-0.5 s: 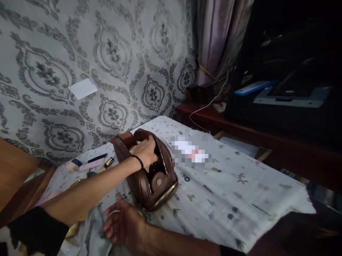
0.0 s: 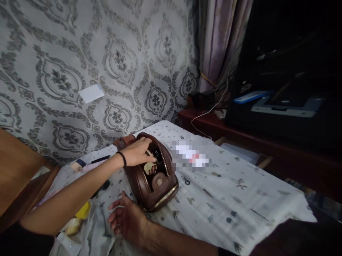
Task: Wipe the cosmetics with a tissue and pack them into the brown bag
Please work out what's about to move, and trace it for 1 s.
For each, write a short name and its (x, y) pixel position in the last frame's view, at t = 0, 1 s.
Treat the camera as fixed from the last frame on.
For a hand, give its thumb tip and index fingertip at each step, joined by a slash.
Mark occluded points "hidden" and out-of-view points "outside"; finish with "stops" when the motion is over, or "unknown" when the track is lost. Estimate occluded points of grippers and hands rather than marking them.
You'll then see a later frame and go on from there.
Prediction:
left hand: (155, 160)/(154, 147) (144, 158)/(156, 153)

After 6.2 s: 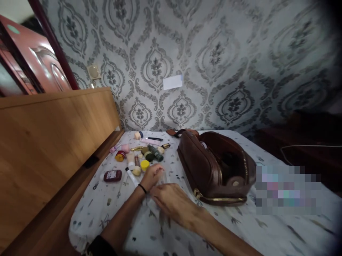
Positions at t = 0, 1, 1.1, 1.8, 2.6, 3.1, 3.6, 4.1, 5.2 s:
dark red bottle with white cap: (113, 176) (117, 176) (139, 181) (174, 174) (177, 182) (170, 183) (173, 178) (172, 183) (171, 176)
white tissue: (159, 181) (157, 201) (157, 201) (155, 191) (163, 178) (154, 173) (161, 171) (158, 173) (165, 179)
left hand: (162, 170)/(165, 172) (123, 178)/(121, 173) (141, 188)/(139, 177) (154, 192)/(152, 193) (158, 163)/(157, 173) (157, 166)/(153, 171) (163, 173)/(163, 168) (161, 174)/(161, 175) (174, 186)/(166, 171)
right hand: (155, 199)/(153, 202) (160, 190)/(156, 189) (162, 185)/(157, 182) (175, 175)/(172, 172) (167, 184)/(163, 175) (162, 195)/(163, 179) (167, 184)/(164, 174) (167, 188)/(162, 176) (171, 179)/(165, 177)

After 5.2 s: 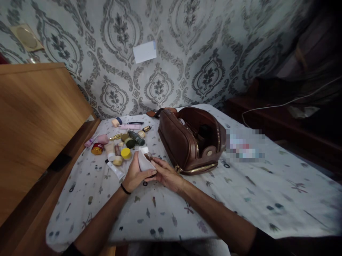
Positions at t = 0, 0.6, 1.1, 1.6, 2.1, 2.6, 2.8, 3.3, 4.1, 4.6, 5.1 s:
dark red bottle with white cap: (149, 161) (148, 165) (152, 155) (153, 157) (153, 158) (149, 159) (149, 159) (156, 168) (147, 163) (150, 161) (151, 164)
white tissue: (145, 164) (135, 156) (148, 164) (146, 164) (140, 157) (135, 156) (134, 155) (151, 158) (135, 157) (147, 161) (147, 159)
left hand: (155, 169)/(147, 155) (141, 155)/(148, 155) (157, 168)/(152, 153) (152, 165)/(147, 155) (147, 158)/(148, 167) (138, 151)/(142, 158) (140, 154)/(144, 154) (157, 173)/(156, 152) (139, 154)/(141, 159) (150, 164)/(152, 153) (153, 169)/(151, 150)
right hand: (151, 162)/(146, 161) (151, 162)/(147, 161) (155, 155)/(151, 152) (152, 158)/(150, 155) (154, 158)/(153, 151) (149, 165)/(149, 150) (147, 167)/(148, 152) (149, 172)/(147, 162) (147, 165)/(152, 161) (148, 164)/(151, 156) (152, 158)/(152, 157)

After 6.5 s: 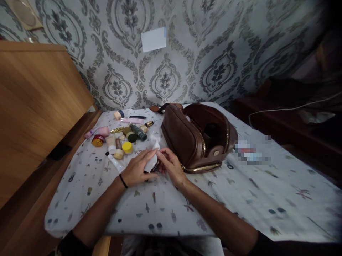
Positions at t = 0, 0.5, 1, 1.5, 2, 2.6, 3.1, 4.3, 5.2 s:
dark red bottle with white cap: (155, 165) (150, 161) (156, 160) (151, 161) (150, 160) (149, 158) (149, 157) (146, 160) (156, 161)
white tissue: (152, 158) (147, 156) (151, 149) (147, 149) (134, 159) (150, 174) (136, 157) (137, 172) (139, 154)
left hand: (159, 175)/(158, 149) (150, 160)/(156, 153) (151, 166)/(158, 155) (138, 167)/(154, 157) (130, 180)/(142, 163) (139, 185)/(151, 181) (131, 173)/(136, 162) (139, 161)/(141, 156) (146, 161)/(147, 153)
right hand: (157, 152)/(157, 156) (157, 152)/(158, 155) (157, 151)/(160, 157) (156, 153)/(154, 152) (156, 153)/(160, 158) (156, 151)/(157, 157) (154, 154)/(157, 157) (158, 155)/(154, 151) (152, 160)/(153, 156)

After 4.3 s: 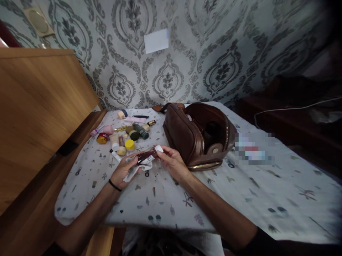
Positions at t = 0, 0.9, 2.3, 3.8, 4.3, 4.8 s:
dark red bottle with white cap: (146, 156) (156, 157) (203, 114) (221, 136) (223, 139) (219, 141)
white tissue: (138, 168) (141, 151) (140, 159) hidden hidden hidden
left hand: (140, 157)/(143, 152) (147, 157)/(148, 150) (204, 95)/(194, 95) (225, 140)/(223, 133) (224, 141)/(226, 140) (220, 142)/(223, 138)
right hand: (157, 152)/(155, 148) (152, 156)/(153, 153) (149, 167)/(147, 162) (147, 169)/(145, 162) (145, 174)/(143, 172) (148, 172)/(146, 170)

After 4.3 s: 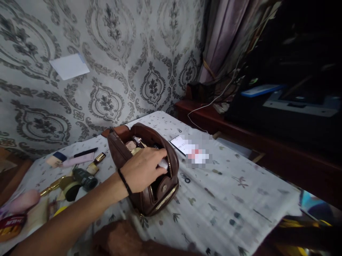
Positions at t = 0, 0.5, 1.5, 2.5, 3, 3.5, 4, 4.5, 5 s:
dark red bottle with white cap: (162, 166) (161, 169) (163, 171) (158, 169) (158, 168) (159, 171) (158, 172) (157, 170) (153, 177)
left hand: (164, 168)/(165, 167) (162, 170)/(163, 164) (165, 172)/(162, 169) (159, 170)/(161, 163) (157, 169)/(157, 170) (156, 170)/(161, 166) (154, 170)/(157, 171) (154, 169)/(157, 167) (117, 164)/(123, 165)

